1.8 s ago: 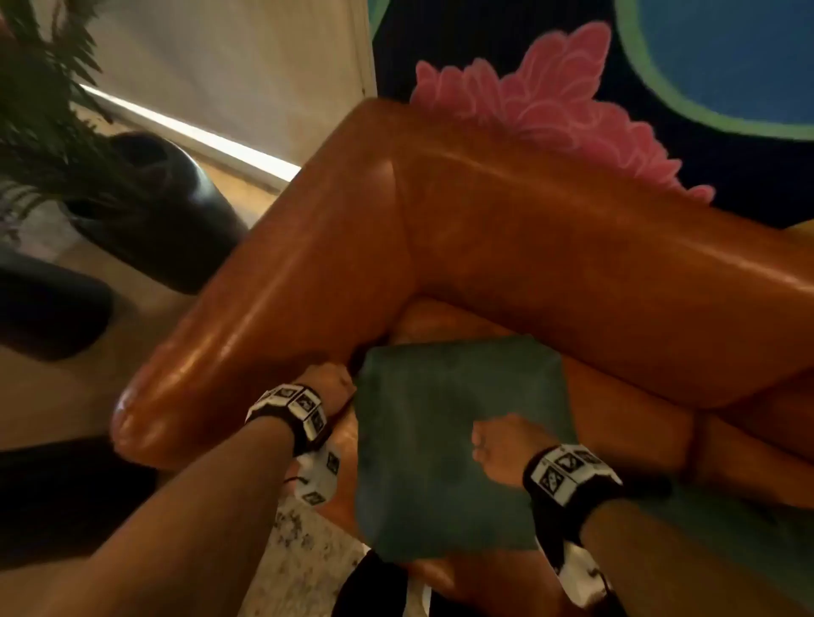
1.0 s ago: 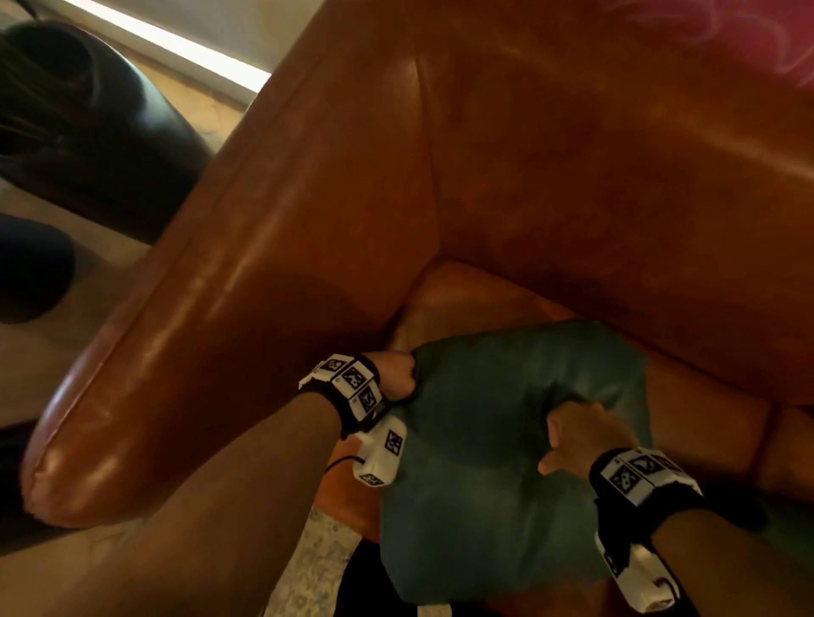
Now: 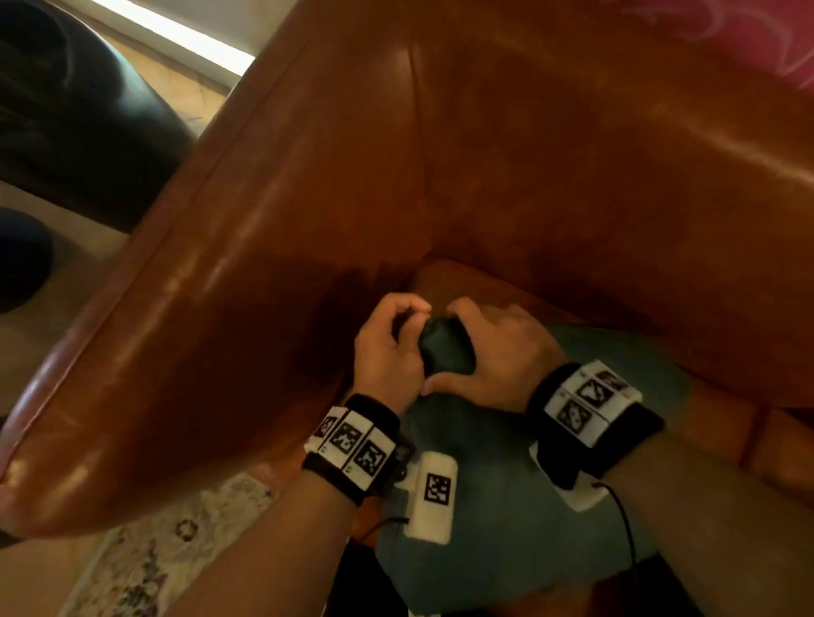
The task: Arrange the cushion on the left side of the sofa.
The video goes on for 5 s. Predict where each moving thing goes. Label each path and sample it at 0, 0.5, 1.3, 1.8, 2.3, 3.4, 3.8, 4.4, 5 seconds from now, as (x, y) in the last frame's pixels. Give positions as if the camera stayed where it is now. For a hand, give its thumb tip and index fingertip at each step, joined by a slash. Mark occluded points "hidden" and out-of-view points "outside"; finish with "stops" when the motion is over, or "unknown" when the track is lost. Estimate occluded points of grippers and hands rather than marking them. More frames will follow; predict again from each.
dark green square cushion: (521, 464) (517, 482) (489, 449) (491, 470) (530, 500) (570, 543) (575, 549) (599, 551) (585, 542)
left hand: (412, 314)/(424, 311) (388, 343)/(397, 355) (343, 369)/(341, 386) (567, 335)/(526, 326) (597, 405)/(560, 406) (668, 435)/(644, 428) (660, 460)/(648, 451) (660, 462)/(687, 459) (662, 449)/(659, 436)
right hand: (421, 377)/(447, 316) (426, 355)/(417, 347) (637, 347)/(634, 346) (609, 407)/(601, 408) (614, 401)/(598, 391) (680, 454)/(665, 445) (691, 462)/(693, 466) (719, 447)/(728, 447) (774, 440)/(767, 444)

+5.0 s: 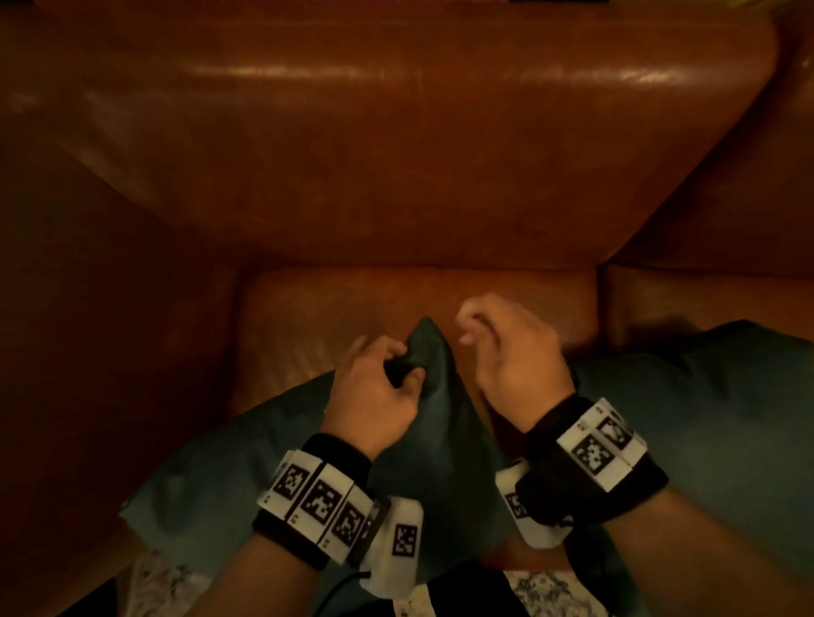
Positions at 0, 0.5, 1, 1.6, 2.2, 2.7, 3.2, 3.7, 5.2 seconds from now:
dark green square cushion: (356, 483) (365, 484) (413, 415) (392, 394) (365, 418) (351, 425) (344, 435) (361, 427) (378, 412)
left hand: (417, 366)/(412, 356) (380, 340)/(391, 350) (248, 416)/(224, 400) (288, 500)/(296, 489) (270, 524)/(279, 513) (247, 542)/(256, 532) (221, 539)/(235, 540) (204, 533)/(183, 511) (403, 446)/(393, 357)
right hand: (472, 318)/(460, 325) (415, 338)/(413, 341) (534, 293)/(536, 283) (345, 510)/(382, 485) (358, 475)/(390, 459) (353, 477)/(385, 461) (347, 479)/(380, 465) (485, 466)/(497, 471) (482, 523)/(481, 523)

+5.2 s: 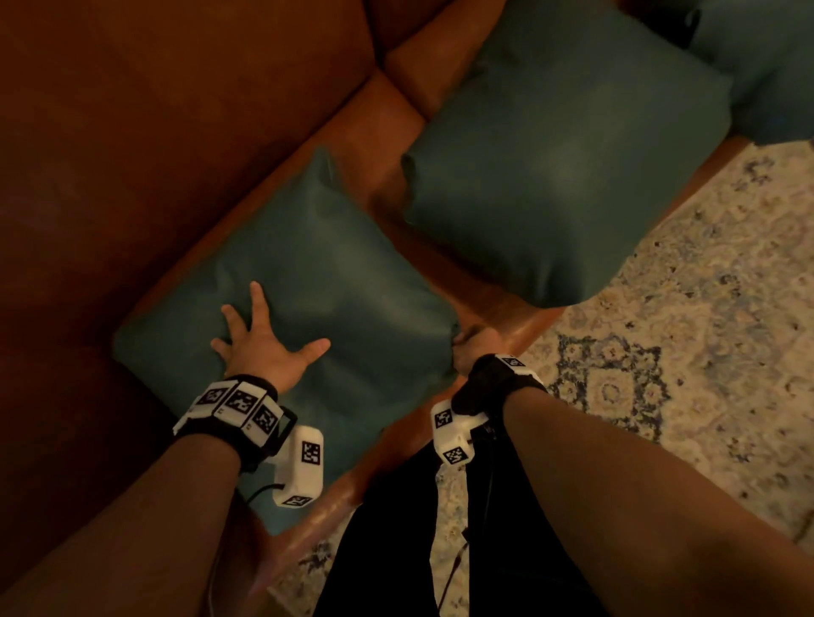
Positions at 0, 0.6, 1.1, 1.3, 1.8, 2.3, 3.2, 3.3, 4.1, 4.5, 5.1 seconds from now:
dark green square cushion: (290, 337) (295, 337) (311, 335) (310, 335) (314, 334) (307, 341) (306, 377) (319, 369) (315, 359) (300, 361) (283, 390)
left hand: (327, 341)/(254, 284) (320, 340)/(250, 282) (320, 341)/(249, 281) (323, 340)/(252, 280) (321, 338)/(254, 279) (233, 403)/(175, 400) (162, 422)/(170, 413) (135, 389)/(149, 390) (131, 374)/(135, 377) (124, 374)/(139, 374) (103, 402)/(123, 406)
right hand: (453, 342)/(454, 344) (458, 338)/(455, 341) (466, 337)/(487, 342) (473, 325)/(476, 337) (503, 346)/(495, 360) (474, 347)/(480, 328) (305, 217)/(348, 203) (296, 190)/(332, 185) (326, 189)/(324, 185) (305, 169)/(300, 166) (159, 408)/(137, 407)

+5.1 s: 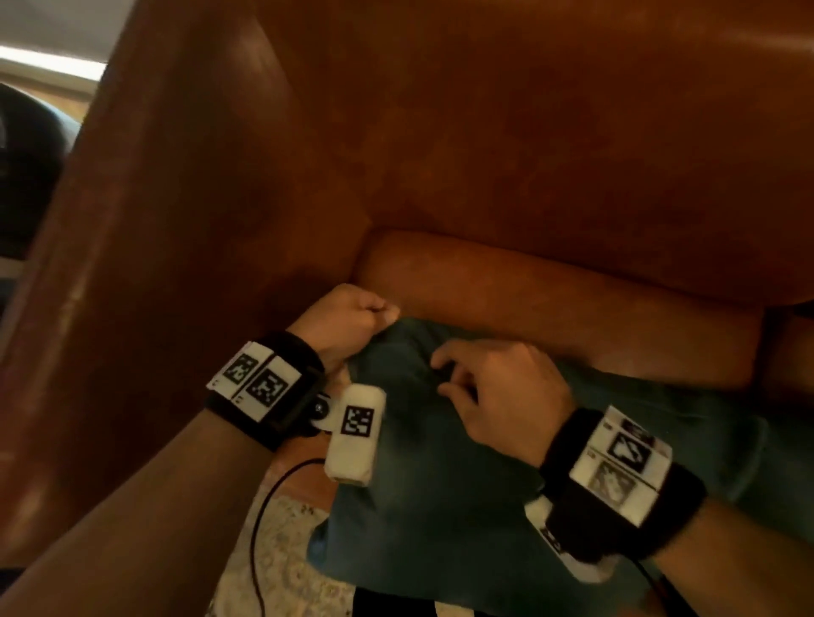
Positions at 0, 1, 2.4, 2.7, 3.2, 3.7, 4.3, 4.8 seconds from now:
dark green square cushion: (509, 477) (502, 480) (489, 454) (501, 445) (490, 439) (478, 434) (467, 429) (476, 440)
left hand: (392, 313)/(396, 328) (405, 315)/(415, 341) (373, 308)/(348, 288) (505, 387)/(515, 345) (427, 328)/(419, 299) (404, 315)/(398, 280) (469, 446)/(467, 393) (360, 477)/(327, 439)
right hand: (440, 385)/(427, 363) (501, 395)/(516, 368) (554, 475)/(577, 398) (574, 433)/(581, 385) (473, 383)/(497, 325) (441, 394)/(472, 323) (460, 391)/(486, 323) (455, 410)/(485, 336)

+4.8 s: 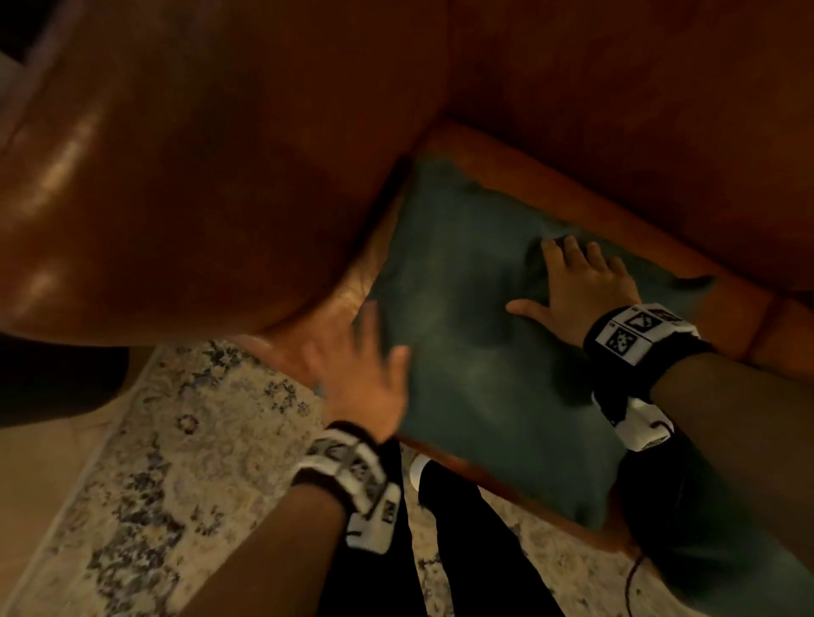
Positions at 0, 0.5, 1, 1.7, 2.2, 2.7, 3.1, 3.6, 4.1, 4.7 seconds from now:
dark green square cushion: (515, 337) (517, 338) (536, 344) (525, 342) (540, 344) (527, 358) (546, 364) (547, 350) (538, 355) (527, 346)
left hand: (399, 344)/(367, 305) (398, 275)/(373, 236) (499, 198)/(482, 164) (489, 211)/(463, 183) (572, 346)/(569, 278) (681, 307)/(677, 276) (700, 327)/(734, 309) (571, 394)/(612, 362) (561, 376)/(595, 339) (454, 467)/(454, 465)
right hand: (507, 301)/(548, 241) (662, 280)/(679, 276) (641, 287)/(654, 265) (624, 299)/(638, 268) (638, 354)/(644, 328) (637, 383)/(660, 380) (635, 393)/(652, 393) (595, 395)/(626, 389) (636, 529)/(637, 530) (533, 487)/(532, 502)

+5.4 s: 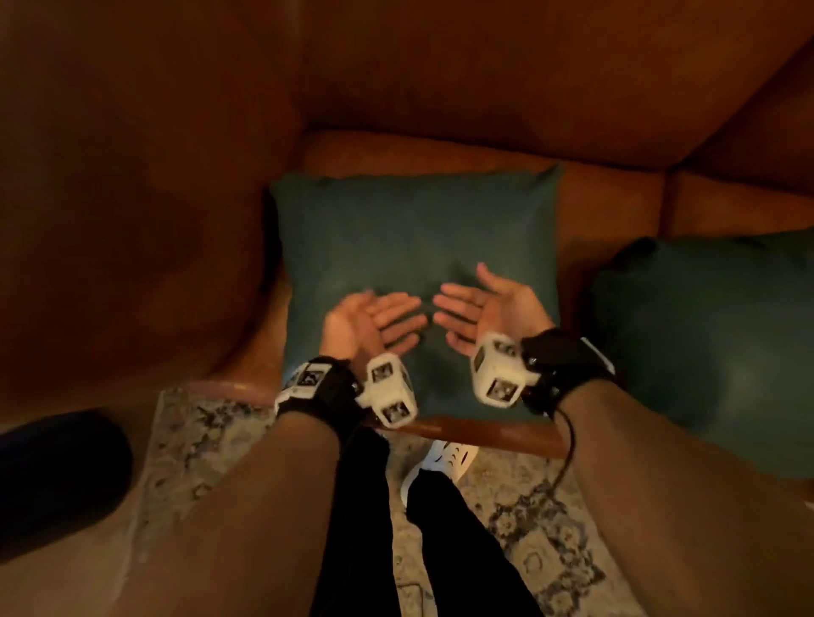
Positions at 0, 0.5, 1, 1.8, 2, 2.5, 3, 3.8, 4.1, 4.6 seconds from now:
dark green square cushion: (420, 293) (422, 288) (418, 286) (442, 136) (443, 102) (429, 313) (423, 299) (404, 287) (413, 288) (422, 289)
left hand: (381, 293)/(409, 304) (402, 215)/(401, 174) (353, 181)/(352, 178) (195, 48)/(208, 58) (175, 194)/(194, 207) (282, 400)/(297, 395) (429, 301)/(435, 263) (345, 193)/(337, 179) (349, 181)/(341, 172) (418, 208)/(419, 187)
right hand: (467, 270)/(439, 298) (410, 236)/(418, 201) (448, 184)/(461, 171) (658, 36)/(650, 32) (747, 123)/(717, 135) (582, 404)/(562, 381) (487, 276)/(548, 236) (466, 235)/(504, 202) (469, 235)/(505, 203) (441, 211)/(460, 207)

